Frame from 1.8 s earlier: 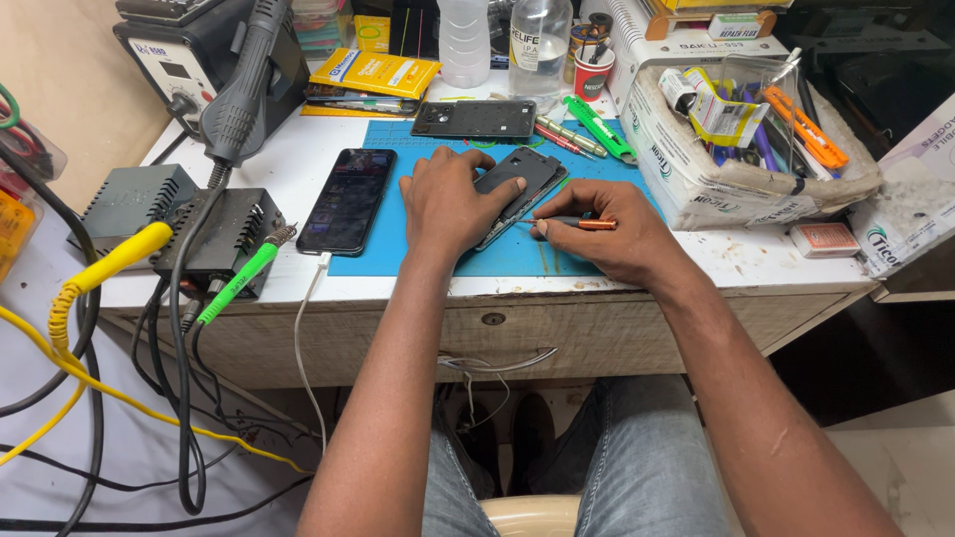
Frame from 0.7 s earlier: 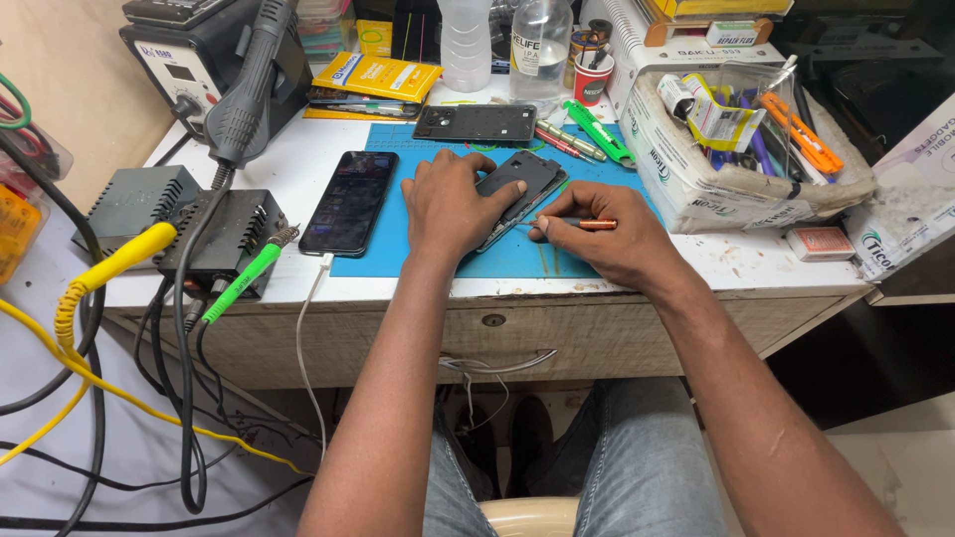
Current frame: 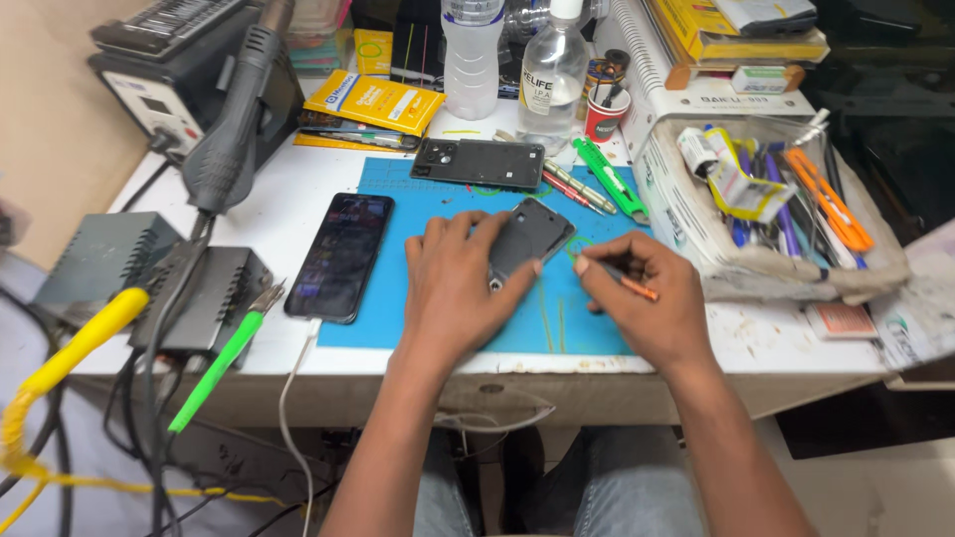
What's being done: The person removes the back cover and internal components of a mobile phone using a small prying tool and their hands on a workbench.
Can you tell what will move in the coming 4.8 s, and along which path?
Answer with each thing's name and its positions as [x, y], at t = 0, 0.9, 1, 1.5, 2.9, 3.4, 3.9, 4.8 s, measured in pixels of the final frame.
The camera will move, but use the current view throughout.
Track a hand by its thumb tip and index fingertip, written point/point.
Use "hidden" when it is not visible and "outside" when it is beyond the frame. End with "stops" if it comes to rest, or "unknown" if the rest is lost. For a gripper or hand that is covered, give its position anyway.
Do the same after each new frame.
opened phone without back cover: [518, 251] [517, 228] [516, 225] [512, 224] [511, 226] [512, 224] [508, 236] [509, 212]
copper and black prying tool: [615, 276] [600, 266] [601, 262] [597, 254] [596, 255] [594, 255] [634, 233] [603, 209]
left hand: [532, 271]/[504, 216] [527, 261]/[504, 194] [527, 258]/[503, 192] [524, 255]/[498, 192] [524, 257]/[498, 194] [524, 256]/[498, 190] [522, 262]/[488, 192] [520, 194]/[495, 160]
right hand: [583, 267]/[587, 262] [574, 257]/[572, 256] [573, 255]/[572, 254] [571, 247]/[570, 247] [569, 247]/[570, 248] [569, 247]/[569, 247] [609, 213]/[604, 204] [548, 202]/[577, 194]

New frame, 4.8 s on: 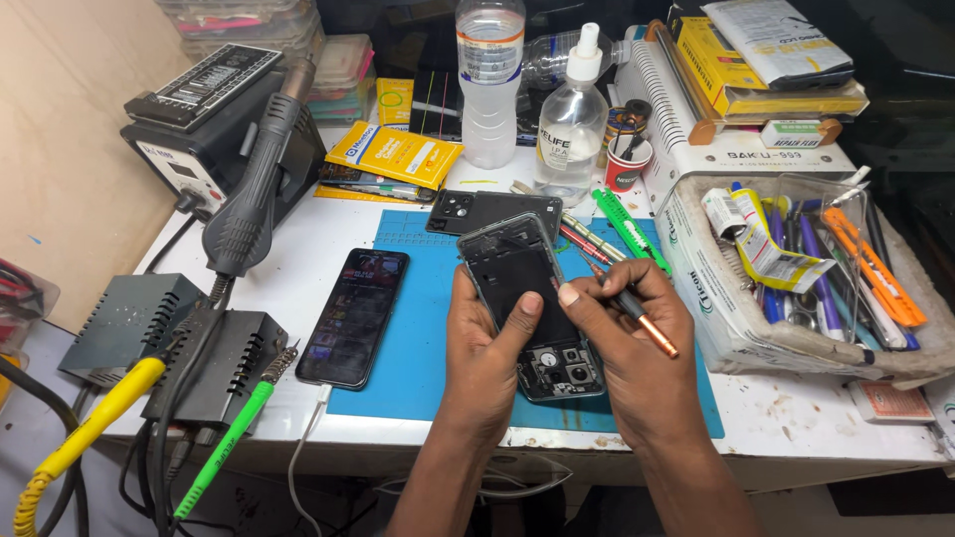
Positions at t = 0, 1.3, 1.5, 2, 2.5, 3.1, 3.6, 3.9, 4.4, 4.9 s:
opened phone without back cover: [530, 309] [541, 322] [540, 328] [564, 327] [568, 324] [558, 319] [572, 328] [566, 329] [550, 324] [551, 322]
copper and black prying tool: [633, 309] [652, 332] [652, 336] [650, 337] [662, 331] [656, 341] [654, 354] [654, 354] [652, 340] [654, 338]
left hand: [542, 295]/[514, 248] [524, 351]/[527, 277] [519, 381]/[533, 279] [539, 413]/[519, 270] [549, 415]/[523, 271] [536, 412]/[510, 271] [577, 337]/[546, 288] [578, 317]/[552, 293] [570, 306]/[536, 284] [574, 309]/[537, 276]
right hand: [572, 297]/[604, 290] [589, 327]/[620, 307] [585, 356]/[620, 313] [580, 342]/[622, 312] [594, 309]/[635, 303] [609, 356]/[631, 316] [593, 336]/[635, 324] [591, 345]/[630, 325] [604, 333]/[634, 318] [607, 327]/[633, 314]

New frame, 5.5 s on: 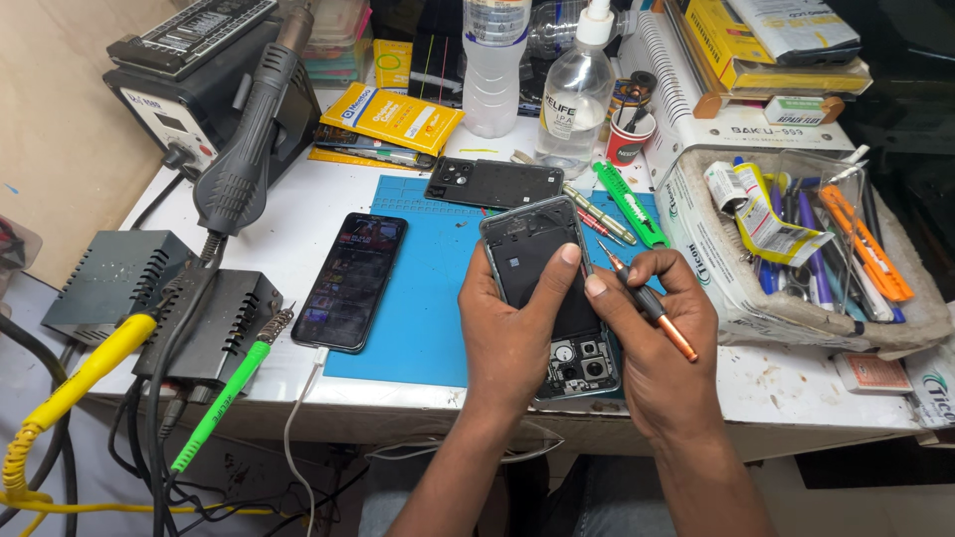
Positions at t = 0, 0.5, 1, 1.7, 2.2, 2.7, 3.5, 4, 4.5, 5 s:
opened phone without back cover: [549, 298] [554, 313] [551, 319] [538, 307] [538, 307] [539, 308] [542, 312] [541, 313] [537, 311] [535, 309]
left hand: [570, 254]/[552, 238] [571, 265]/[552, 246] [565, 270]/[554, 255] [552, 268]/[547, 253] stops
right hand: [598, 286]/[628, 278] [601, 282]/[631, 274] [595, 283]/[623, 275] [590, 295]/[614, 283] [592, 296]/[606, 279] [592, 290]/[604, 272] stops

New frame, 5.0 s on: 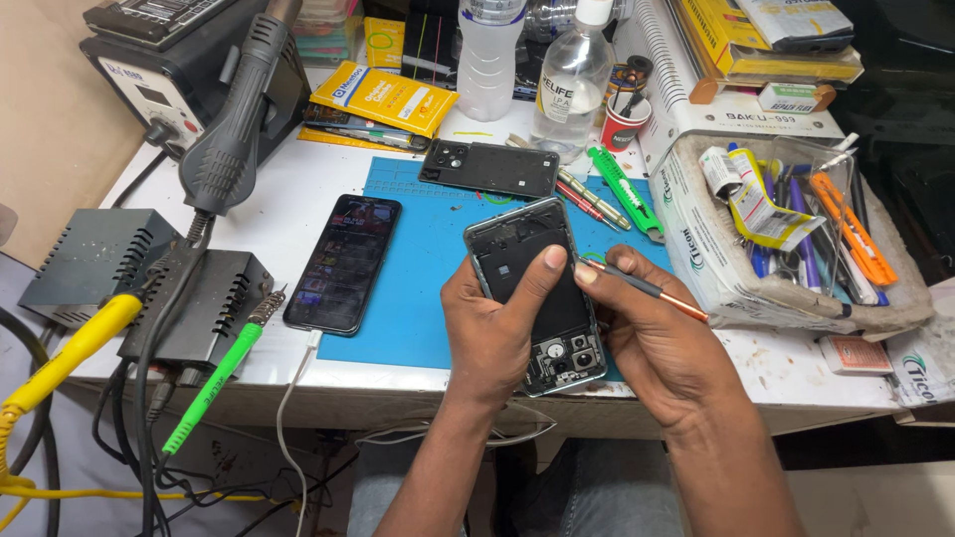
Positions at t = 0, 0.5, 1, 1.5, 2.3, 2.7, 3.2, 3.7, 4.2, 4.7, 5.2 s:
copper and black prying tool: [642, 286] [672, 281] [621, 279] [633, 266] [621, 290] [626, 294] [619, 291] [620, 287] [623, 292] [634, 298] [644, 305]
left hand: [554, 260]/[552, 245] [530, 240]/[526, 233] [537, 244]/[537, 240] [539, 244]/[536, 237] [532, 264]/[528, 251] [533, 276]/[533, 261] [533, 274]/[531, 263] [537, 271]/[530, 259] [539, 274]/[534, 262] [539, 268]/[539, 258] [557, 275]/[552, 264]
right hand: [590, 275]/[600, 258] [621, 255]/[604, 245] [572, 258]/[572, 237] [601, 251]/[611, 241] [574, 279]/[569, 264] [574, 277]/[569, 270] [569, 274]/[566, 265] [573, 270]/[569, 263] [577, 275]/[570, 268] [584, 278]/[578, 260] [590, 279]/[590, 254]

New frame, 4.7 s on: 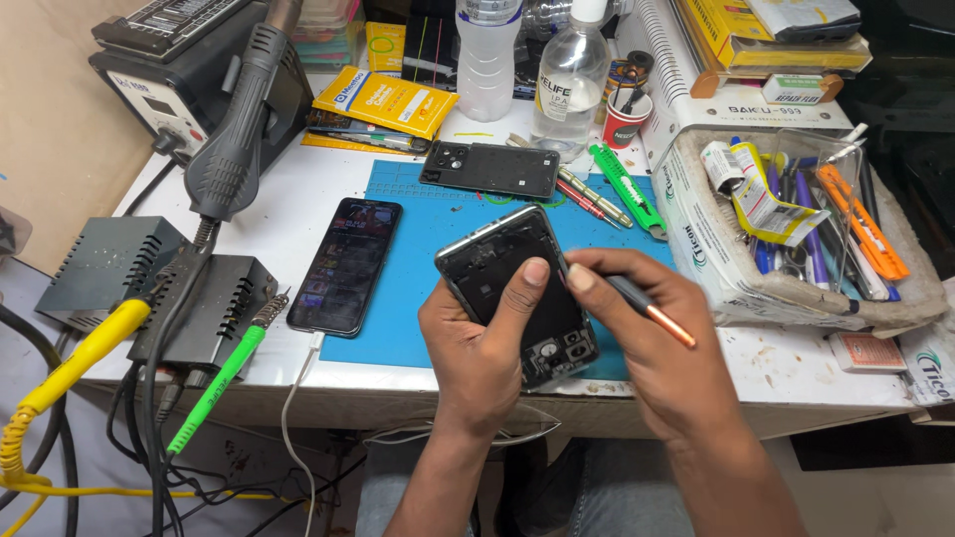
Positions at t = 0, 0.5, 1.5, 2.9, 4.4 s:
opened phone without back cover: [516, 295] [524, 308] [523, 309] [541, 296] [545, 294]
copper and black prying tool: [633, 297] [640, 304] [732, 328] [639, 349] [639, 348]
left hand: [535, 268]/[536, 257] [552, 274]/[548, 263] [548, 242]/[536, 229] [562, 331]/[548, 259] [564, 328]/[547, 259]
right hand: [582, 277]/[576, 259] [585, 278]/[585, 252] [710, 281]/[662, 303] [612, 337]/[616, 329] [613, 336]/[617, 327]

